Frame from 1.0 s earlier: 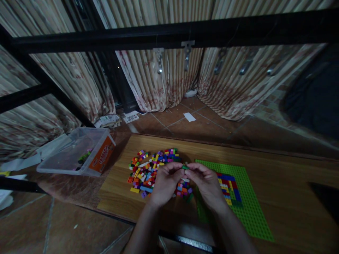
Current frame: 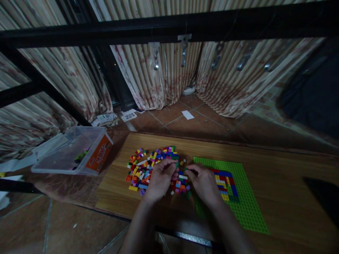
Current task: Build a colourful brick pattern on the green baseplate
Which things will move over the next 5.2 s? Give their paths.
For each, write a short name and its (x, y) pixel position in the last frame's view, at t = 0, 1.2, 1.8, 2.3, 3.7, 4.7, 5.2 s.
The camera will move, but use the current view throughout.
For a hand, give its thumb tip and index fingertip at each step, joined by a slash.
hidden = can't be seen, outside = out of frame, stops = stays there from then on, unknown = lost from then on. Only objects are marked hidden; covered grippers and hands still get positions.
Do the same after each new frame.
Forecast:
narrow white brick: (183, 177) (183, 178) (188, 166) (189, 174) (226, 171) stops
left hand: (178, 164)/(179, 164) (177, 170)/(181, 170) (185, 167)/(187, 171) (189, 170)/(190, 176) (192, 176)/(197, 173) (215, 180)/(219, 167) (221, 181)/(222, 168)
right hand: (187, 170)/(185, 170) (185, 181)/(184, 181) (188, 171)/(186, 168) (189, 170)/(187, 171) (230, 172)/(231, 170) (230, 171)/(227, 169) (228, 171)/(225, 170)

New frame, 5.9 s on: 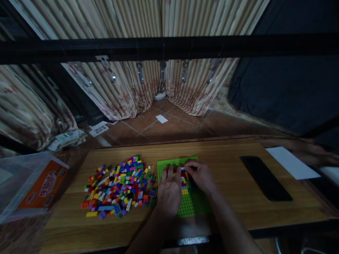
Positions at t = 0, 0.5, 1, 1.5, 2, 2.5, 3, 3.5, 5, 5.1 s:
small purple brick: hidden hidden (150, 196) (168, 179) (184, 164) (193, 166) (189, 167) (190, 168) (191, 171) (191, 171)
left hand: (176, 180)/(179, 168) (144, 164)/(145, 156) (123, 167)/(123, 160) (124, 170)/(125, 164) (137, 171)/(139, 165) (151, 173)/(153, 167) (151, 174)/(153, 168) (152, 175)/(155, 168) (135, 173)/(139, 166) (124, 171)/(128, 165)
right hand: (185, 166)/(184, 169) (212, 151)/(209, 152) (156, 194)/(152, 191) (148, 198)/(143, 198) (185, 164)/(184, 160) (192, 165)/(192, 166) (189, 164)/(187, 169) (191, 170)/(188, 167) (191, 163)/(191, 158) (183, 165)/(182, 161)

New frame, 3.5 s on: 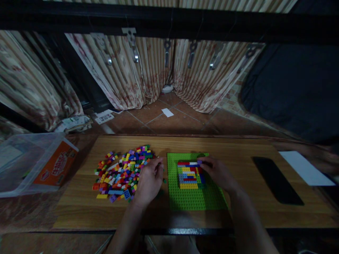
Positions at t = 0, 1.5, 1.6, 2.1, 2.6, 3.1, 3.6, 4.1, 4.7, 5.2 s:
small green brick: hidden hidden hidden hidden (157, 184) (168, 174) (174, 175) (206, 163) (197, 167) (198, 167)
left hand: (162, 165)/(165, 159) (147, 161)/(150, 155) (136, 159)/(139, 153) (117, 160)/(121, 154) (133, 166)/(139, 159) (162, 175)/(168, 169) (175, 175)/(176, 177) (174, 174)/(177, 174) (179, 174)/(183, 172) (179, 174)/(183, 174)
right hand: (201, 165)/(197, 162) (203, 158)/(201, 153) (195, 158)/(193, 155) (162, 200)/(157, 197) (159, 184)/(158, 186) (170, 177)/(167, 174) (174, 178)/(174, 177) (207, 164)/(206, 161) (198, 165)/(196, 165) (198, 165)/(197, 163)

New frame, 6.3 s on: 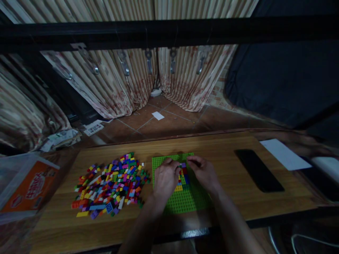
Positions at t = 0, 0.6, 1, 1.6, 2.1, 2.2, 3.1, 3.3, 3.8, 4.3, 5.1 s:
left hand: (178, 168)/(181, 168) (178, 169)/(179, 169) (177, 169)/(177, 171) (176, 169)/(179, 171) (175, 170)/(178, 171) (166, 168)/(169, 168) (114, 174)/(119, 173) (114, 174)/(119, 172) (145, 178)/(150, 179) (156, 179)/(161, 177) (172, 180)/(175, 170)
right hand: (189, 161)/(186, 159) (188, 162)/(185, 160) (186, 163)/(184, 161) (182, 165)/(179, 161) (181, 165)/(179, 162) (184, 161)/(183, 158) (143, 216)/(141, 209) (142, 210)/(140, 209) (167, 176)/(165, 171) (178, 168)/(175, 169) (179, 167)/(179, 165)

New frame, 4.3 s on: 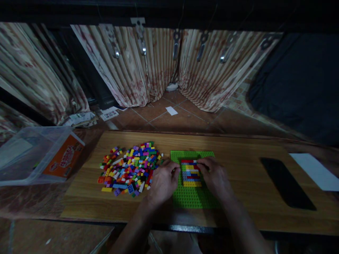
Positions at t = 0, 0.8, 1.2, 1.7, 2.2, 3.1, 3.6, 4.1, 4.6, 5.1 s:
left hand: (178, 170)/(182, 169) (193, 174)/(196, 165) (194, 175)/(196, 166) (194, 175)/(196, 166) (194, 175)/(195, 166) (175, 162)/(179, 156) (161, 155)/(164, 155) (161, 166)/(166, 162) (165, 167)/(168, 168) (164, 169)/(167, 170)
right hand: (200, 163)/(196, 164) (201, 163)/(200, 161) (200, 162)/(198, 158) (199, 162)/(197, 159) (200, 162)/(196, 161) (205, 158)/(203, 152) (206, 156)/(204, 154) (205, 156)/(202, 154) (202, 156)/(200, 155) (202, 156)/(199, 155)

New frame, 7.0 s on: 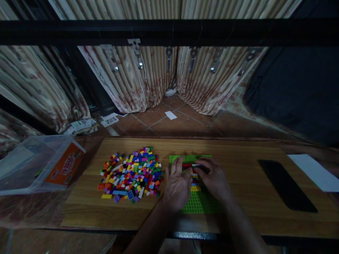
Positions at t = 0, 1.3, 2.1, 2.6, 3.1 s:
small orange brick: hidden hidden hidden (157, 182) (191, 168)
left hand: (189, 179)/(193, 170) (190, 180)/(192, 173) (145, 161)/(149, 155) (146, 160)/(149, 156) (173, 173)/(178, 166)
right hand: (197, 167)/(195, 163) (196, 167)/(193, 165) (164, 185)/(159, 181) (159, 183)/(156, 185) (193, 169)/(190, 165)

